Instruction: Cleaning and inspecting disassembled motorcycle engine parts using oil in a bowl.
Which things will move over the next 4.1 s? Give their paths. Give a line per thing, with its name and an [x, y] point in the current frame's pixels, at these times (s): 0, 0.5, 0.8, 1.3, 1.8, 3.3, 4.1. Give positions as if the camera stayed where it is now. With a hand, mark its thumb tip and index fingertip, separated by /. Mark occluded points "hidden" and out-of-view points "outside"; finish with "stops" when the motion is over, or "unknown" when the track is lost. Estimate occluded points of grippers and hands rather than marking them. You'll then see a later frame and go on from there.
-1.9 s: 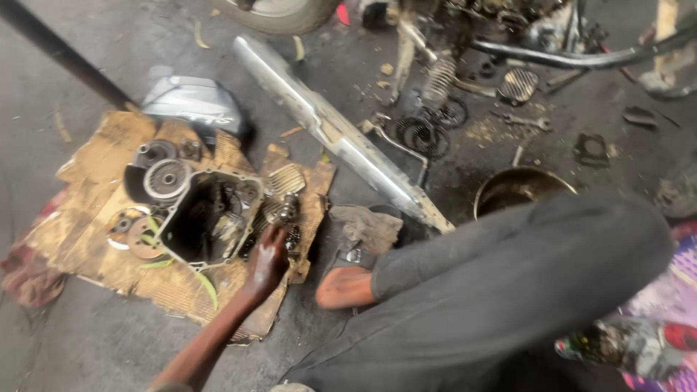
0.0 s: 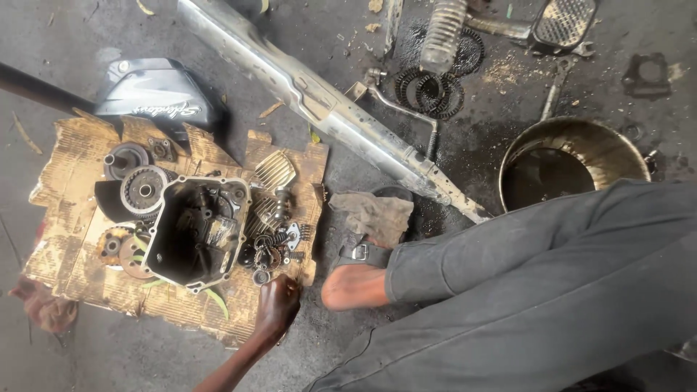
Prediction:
left hand: [296, 284]/[296, 287] [285, 233]/[288, 229] [283, 104]/[285, 109] [625, 158]/[609, 165] [522, 201]/[533, 203] [592, 132]/[585, 139] [572, 112]/[573, 117]

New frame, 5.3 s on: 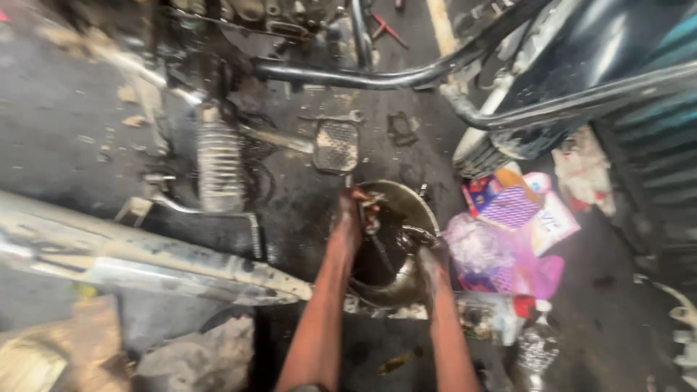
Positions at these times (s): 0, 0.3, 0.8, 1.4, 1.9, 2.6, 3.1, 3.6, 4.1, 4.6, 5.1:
clear plastic bottle with white cap: [536, 351] [536, 351] [536, 351] [536, 351] [590, 333] [589, 219] [601, 239] [593, 244] [587, 247] [597, 244] [595, 244]
small metal engine parts with thin rods: [370, 213] [381, 232] [384, 248] [384, 224] [394, 226] [440, 240] [439, 239] [439, 235] [436, 231] [436, 235] [426, 233]
left hand: [359, 193]/[372, 201] [375, 216]/[383, 216] [380, 233]/[387, 231] [378, 211]/[388, 214] [396, 208]/[406, 208] [422, 215]/[429, 217] [424, 216]/[428, 220] [426, 223]/[433, 218] [422, 217]/[430, 215] [434, 214]/[441, 225] [399, 205]/[419, 214]
right hand: [417, 250]/[415, 243] [412, 255]/[418, 234] [433, 249]/[427, 236] [552, 351]/[588, 330] [577, 334]/[595, 329] [509, 250]/[504, 228] [520, 250]/[510, 223] [516, 250]/[512, 229] [513, 251]/[506, 228] [519, 243]/[517, 220] [519, 258]/[514, 231]

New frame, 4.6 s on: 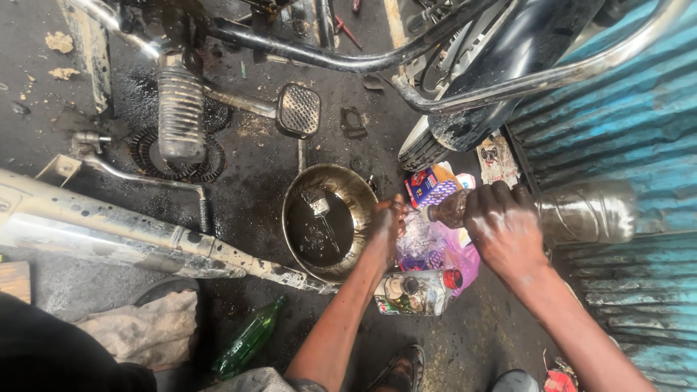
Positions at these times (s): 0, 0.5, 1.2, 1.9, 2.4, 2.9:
clear plastic bottle with white cap: [541, 215] [539, 214] [539, 217] [538, 207] [534, 212] [533, 243]
small metal engine parts with thin rods: [401, 218] [391, 217] [395, 228] [397, 226] [384, 225] [387, 232]
left hand: [400, 199]/[406, 208] [367, 190]/[385, 199] [386, 212]/[400, 208] [398, 212]/[408, 209] [369, 212]/[379, 216] [373, 223]/[381, 224]
right hand: [479, 217]/[479, 198] [479, 230]/[476, 207] [475, 225]/[471, 203] [480, 217]/[477, 194] [478, 224]/[472, 201] [478, 249]/[475, 229]

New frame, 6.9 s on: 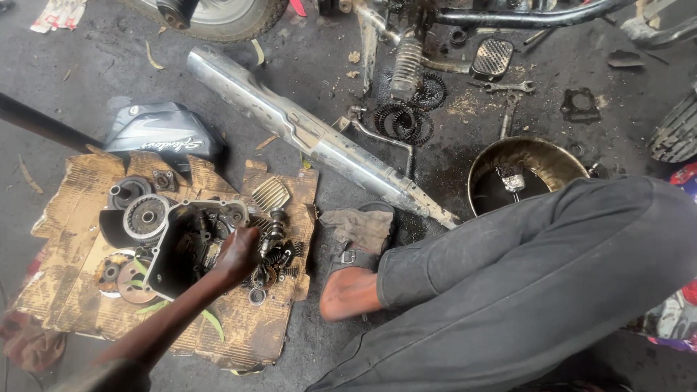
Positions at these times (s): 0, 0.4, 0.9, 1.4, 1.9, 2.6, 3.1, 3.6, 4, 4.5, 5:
left hand: [269, 241]/[257, 257] [259, 255]/[258, 252] unknown

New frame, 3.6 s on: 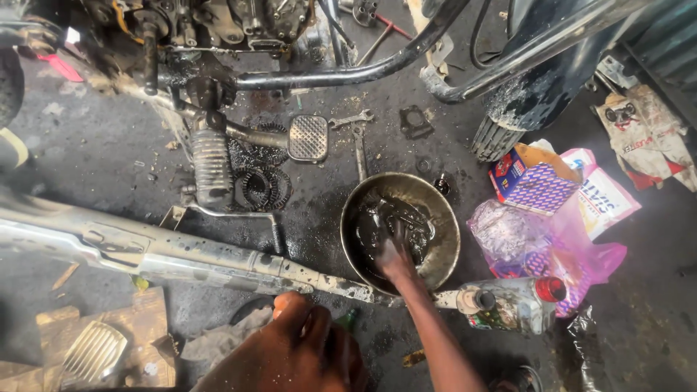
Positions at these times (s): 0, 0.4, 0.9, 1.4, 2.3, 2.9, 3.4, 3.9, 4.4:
left hand: [333, 375]/[313, 356] [323, 379]/[301, 352] [312, 391]/[294, 357] outside/[285, 364] outside/[278, 364] outside/[276, 364] [301, 375]/[283, 351] outside/[274, 357] outside/[259, 370]
right hand: [384, 258]/[383, 218] [389, 269]/[384, 262] [392, 281]/[391, 280] [388, 287]/[367, 273] [388, 262]/[379, 255] [389, 269]/[382, 238] [369, 246]/[376, 220] [385, 265]/[376, 245] [394, 299]/[369, 279]

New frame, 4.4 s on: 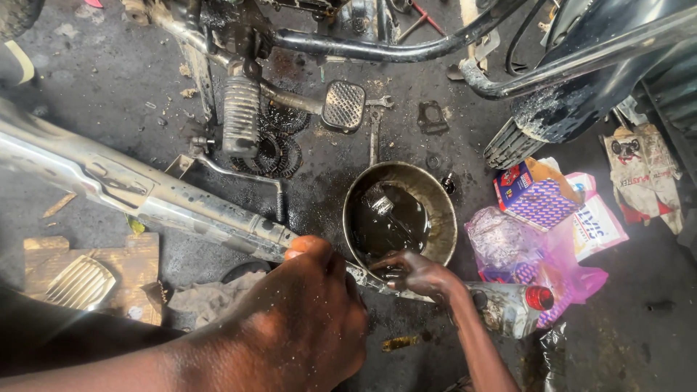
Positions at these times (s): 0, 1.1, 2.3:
handful of tiny oily metal parts: hidden [392, 254] [419, 231]
left hand: [312, 359]/[286, 326] [307, 377]/[297, 330] [394, 194]/[427, 206]
right hand: [390, 291]/[367, 268] [392, 251]/[388, 238] [431, 241]/[418, 222]

